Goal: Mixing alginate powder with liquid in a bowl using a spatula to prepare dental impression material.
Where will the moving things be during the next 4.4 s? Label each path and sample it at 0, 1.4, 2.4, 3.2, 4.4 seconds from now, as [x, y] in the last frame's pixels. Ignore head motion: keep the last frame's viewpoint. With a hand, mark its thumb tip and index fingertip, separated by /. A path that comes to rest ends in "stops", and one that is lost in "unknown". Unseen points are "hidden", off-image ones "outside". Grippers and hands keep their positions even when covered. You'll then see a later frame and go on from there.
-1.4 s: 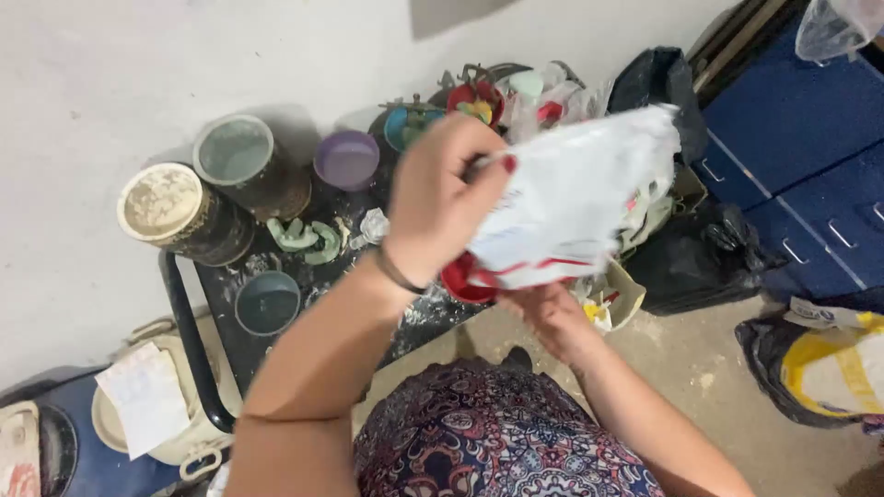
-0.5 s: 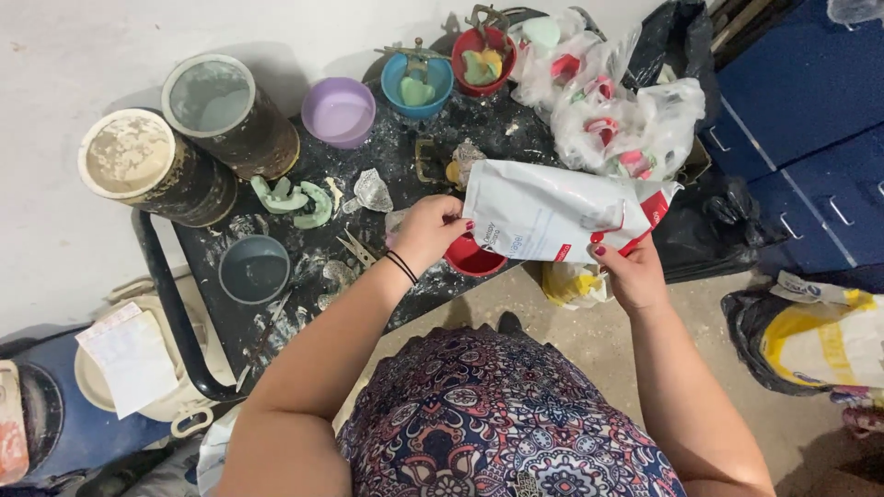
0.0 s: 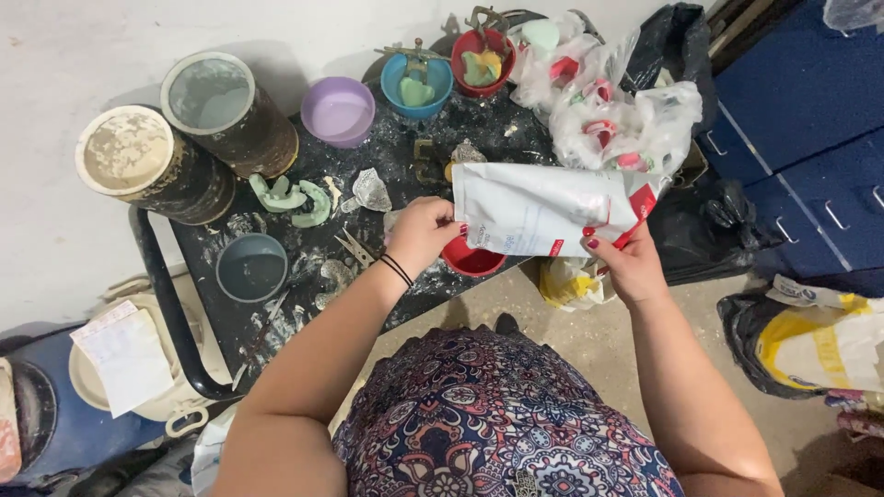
white and red alginate powder pouch: [550, 211] [536, 206] [541, 202] [545, 199] [546, 192]
right hand: [578, 238]/[603, 208] [580, 228]/[604, 192] [580, 219]/[601, 190] [580, 215]/[603, 190] [583, 213]/[603, 192]

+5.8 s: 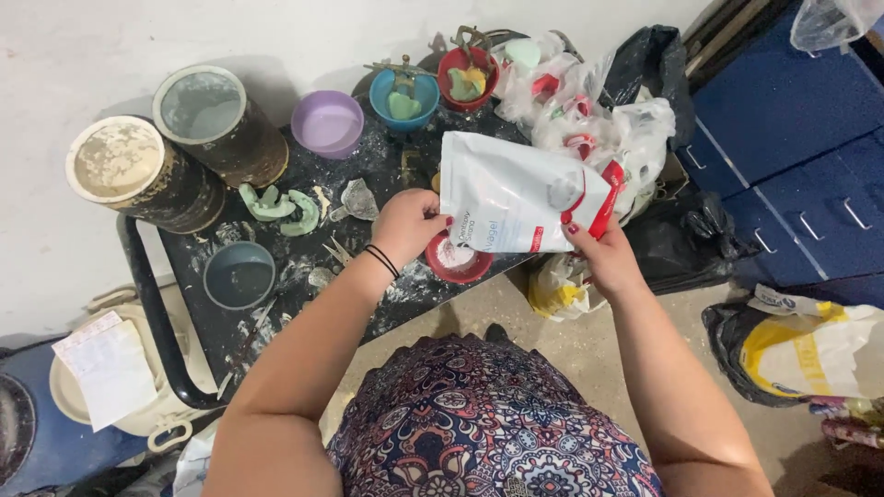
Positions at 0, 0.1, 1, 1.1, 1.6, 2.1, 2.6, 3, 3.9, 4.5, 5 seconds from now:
white and red alginate powder pouch: [525, 196] [525, 196] [627, 128] [632, 84] outside outside stops
red rubber mixing bowl: [457, 255] [457, 255] [457, 255] [457, 255] [457, 255] [457, 255] [457, 250] [382, 272] [304, 273] [399, 247] [439, 250]
purple bowl: [327, 124] [327, 124] [327, 124] [327, 124] [327, 124] [327, 124] [327, 124] [327, 124] [324, 123] [431, 195] [472, 201]
left hand: [447, 220]/[437, 220] [445, 219]/[437, 218] [627, 66]/[630, 52] [625, 10]/outside outside outside [407, 225]/[403, 198] [356, 269]/[363, 249] [274, 291]/[289, 263] [372, 249]/[388, 230] [415, 248]/[423, 229]
right hand: [561, 223]/[571, 205] [564, 220]/[575, 201] [576, 256]/[567, 237] [605, 263]/[592, 244] [702, 296]/[689, 289] [585, 269]/[574, 260] [492, 246]/[479, 241] [418, 239]/[402, 238] [360, 155]/[368, 144] [478, 237]/[484, 217] [518, 241]/[521, 225]

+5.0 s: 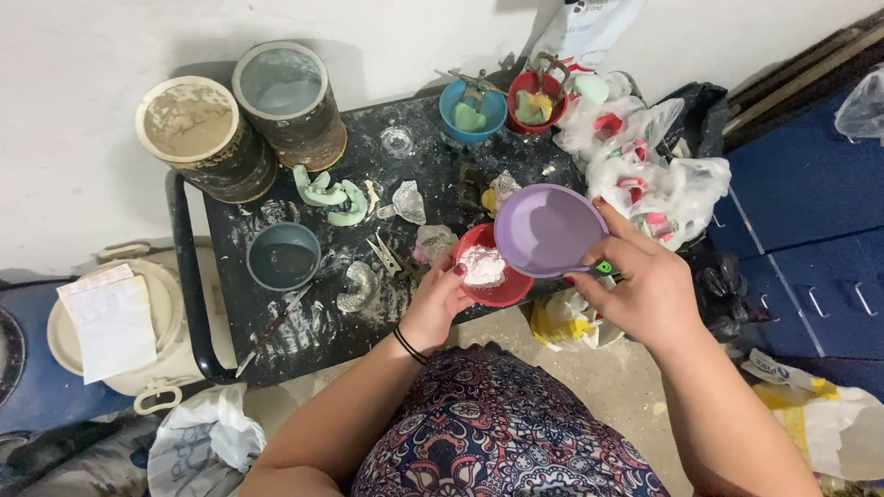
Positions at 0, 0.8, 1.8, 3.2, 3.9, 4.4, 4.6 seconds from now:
red rubber mixing bowl: [490, 268] [490, 273] [460, 266] [446, 265] [517, 251] [512, 262] [504, 258]
purple bowl: [550, 231] [551, 236] [514, 206] [392, 122] stops
green spatula: [591, 265] [591, 265] hidden [563, 244] [540, 268] [519, 262] [524, 269]
left hand: [466, 261]/[470, 242] [466, 266]/[472, 245] [431, 264]/[441, 244] [419, 271]/[429, 234] [496, 228]/[511, 217] [491, 234]/[511, 233] [476, 228]/[496, 228]
right hand: [577, 275]/[586, 261] [582, 275]/[593, 266] [546, 249]/[554, 234] [585, 259]/[589, 252] [576, 274]/[572, 279] [554, 263]/[553, 274] [565, 268]/[563, 282]

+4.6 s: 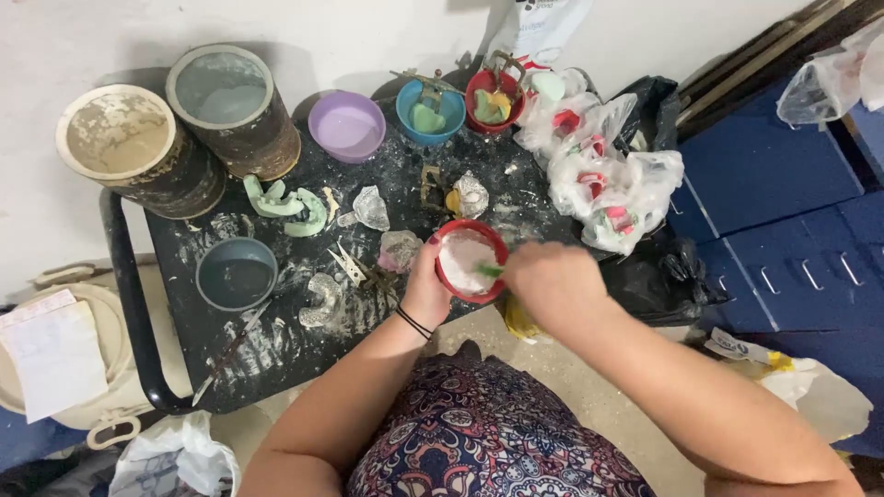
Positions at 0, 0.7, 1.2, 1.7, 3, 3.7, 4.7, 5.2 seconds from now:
red rubber mixing bowl: [471, 261] [470, 266] [477, 272] [469, 268] [467, 260] [466, 257] [453, 249] [472, 258]
green spatula: [492, 271] [491, 282] [482, 264] [492, 266] [501, 257] [483, 280] [470, 282] [491, 273]
left hand: [442, 232]/[463, 230] [444, 232]/[467, 231] [458, 238]/[472, 243] [448, 228]/[463, 239] [457, 251]/[459, 222] [451, 249]/[453, 217] [452, 239]/[442, 210] [452, 240]/[457, 217]
right hand: [532, 268]/[531, 283] [525, 277]/[525, 288] [511, 258]/[512, 272] [526, 264]/[532, 275] [515, 268]/[535, 272] [500, 287]/[516, 290] [471, 295]/[476, 304] [519, 305]/[503, 279]

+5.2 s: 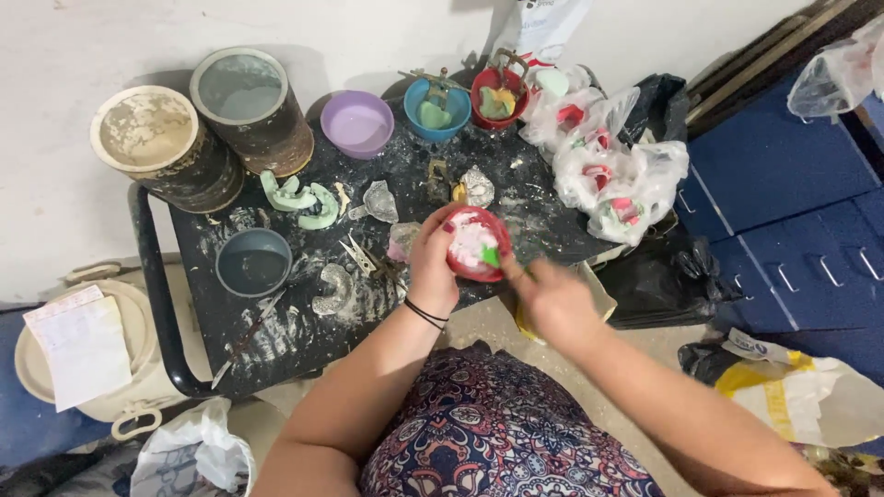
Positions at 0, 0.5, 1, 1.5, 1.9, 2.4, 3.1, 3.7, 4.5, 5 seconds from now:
red rubber mixing bowl: [475, 244] [471, 243] [478, 250] [503, 249] [477, 246] [475, 240] [439, 255] [510, 273] [547, 273] [538, 246]
green spatula: [495, 260] [490, 262] [513, 254] [526, 229] [513, 254] [506, 242] [452, 275] [543, 237] [563, 243] [520, 288]
left hand: [455, 226]/[460, 205] [461, 229]/[462, 204] [467, 247]/[473, 211] [478, 271]/[489, 218] [474, 236]/[459, 218] [457, 216]/[452, 203] [432, 247]/[432, 211] [506, 272]/[509, 231] [539, 243]/[549, 234] [499, 252]/[525, 197]
right hand: [523, 290]/[507, 265] [517, 290]/[499, 262] [514, 262]/[515, 253] [560, 230]/[544, 218] [515, 276]/[522, 262] [518, 260]/[515, 236] [470, 307]/[455, 275] [569, 255]/[551, 233] [597, 239]/[577, 227] [529, 300]/[515, 288]

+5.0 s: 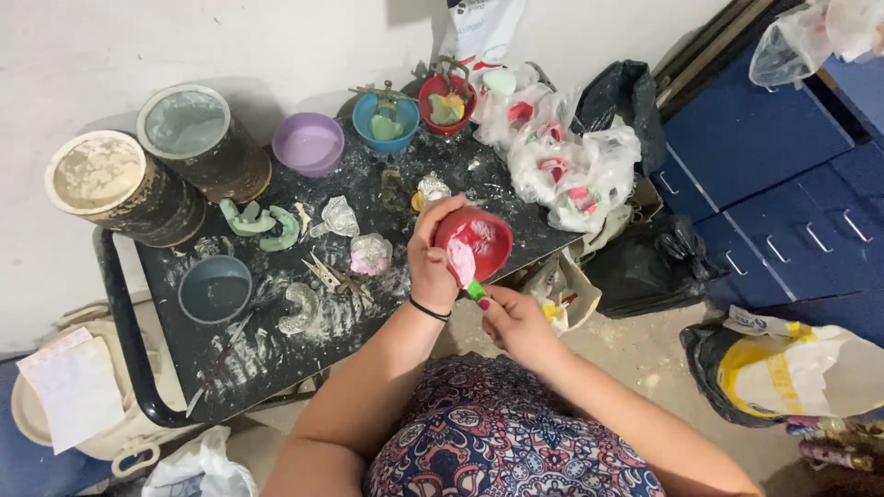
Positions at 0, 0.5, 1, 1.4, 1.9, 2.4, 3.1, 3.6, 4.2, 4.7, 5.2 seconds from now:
red rubber mixing bowl: [474, 246] [474, 247] [478, 247] [488, 263] [507, 273] [494, 253] [491, 253] [494, 256] [478, 256] [472, 250] [458, 251]
green spatula: [475, 289] [519, 259] [512, 264] [510, 262] [512, 241] [503, 241] [485, 273] [499, 262] [483, 301] [533, 272] [492, 263]
left hand: [430, 257]/[461, 199] [454, 220]/[459, 209] [470, 235]/[466, 215] [491, 246]/[493, 221] [487, 260]/[495, 231] [474, 241]/[488, 210] [478, 227]/[485, 210] [484, 235]/[489, 212] [446, 233]/[457, 211] [445, 248]/[449, 223] [326, 313]/[297, 298]
right hand: [484, 300]/[471, 290] [557, 263]/[532, 251] [528, 271]/[520, 278] [548, 262]/[536, 247] [541, 237]/[534, 231] [542, 272]/[533, 254] [523, 304]/[511, 285] [544, 276]/[530, 270] [497, 313]/[482, 306] [540, 283]/[527, 287] [500, 273]/[487, 269]

